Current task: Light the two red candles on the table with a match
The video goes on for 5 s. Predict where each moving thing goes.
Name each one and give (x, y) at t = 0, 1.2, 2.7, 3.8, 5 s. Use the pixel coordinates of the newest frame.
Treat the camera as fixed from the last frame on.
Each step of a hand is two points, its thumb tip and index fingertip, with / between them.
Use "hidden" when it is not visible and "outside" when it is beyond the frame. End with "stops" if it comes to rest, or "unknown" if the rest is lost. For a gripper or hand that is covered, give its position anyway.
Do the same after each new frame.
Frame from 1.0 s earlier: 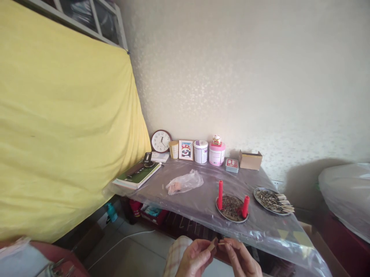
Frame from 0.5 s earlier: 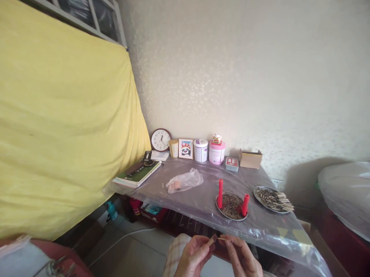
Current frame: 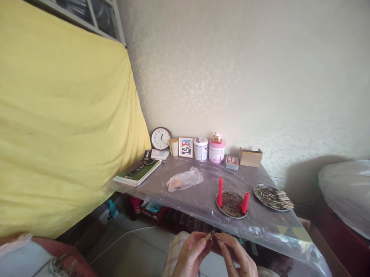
wooden match: (217, 236) (215, 235) (223, 231) (223, 238) (236, 216)
left hand: (205, 238)/(207, 239) (202, 235)/(205, 235) (203, 229)/(204, 228) (208, 232)/(207, 230) (199, 236)/(200, 234)
right hand: (223, 246)/(218, 240) (219, 245)/(215, 239) (230, 239)/(226, 236) (225, 239)/(221, 238) (240, 218)/(238, 221)

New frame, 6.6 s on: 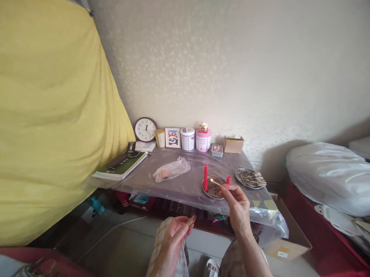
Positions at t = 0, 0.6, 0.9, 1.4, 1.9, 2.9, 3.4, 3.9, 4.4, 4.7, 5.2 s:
wooden match: (217, 183) (217, 172) (214, 169) (212, 167) (210, 166) (210, 166) (210, 166) (210, 166) (215, 166) (226, 171) (235, 179)
small brown match striker: (190, 221) (189, 227) (187, 230) stops
left hand: (186, 222)/(188, 220) (180, 229)/(184, 225) (176, 230)/(182, 228) (176, 229)/(183, 228) (177, 228)/(182, 228) (177, 229)/(183, 227) stops
right hand: (222, 187)/(224, 189) (222, 174)/(223, 178) (218, 171)/(219, 175) (214, 167)/(215, 172) (213, 166)/(214, 171) (212, 167)/(213, 170) (212, 167)/(213, 170) (212, 167)/(213, 170) (218, 166)/(218, 171) (230, 173)/(231, 176) (238, 179)/(240, 184)

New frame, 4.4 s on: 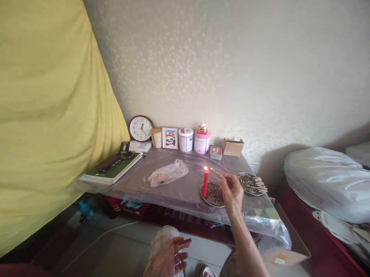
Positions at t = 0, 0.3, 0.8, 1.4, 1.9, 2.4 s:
wooden match: (216, 172) (228, 178) (237, 187) stops
right hand: (220, 173)/(220, 177) (233, 181)/(234, 184) (242, 188)/(242, 192) stops

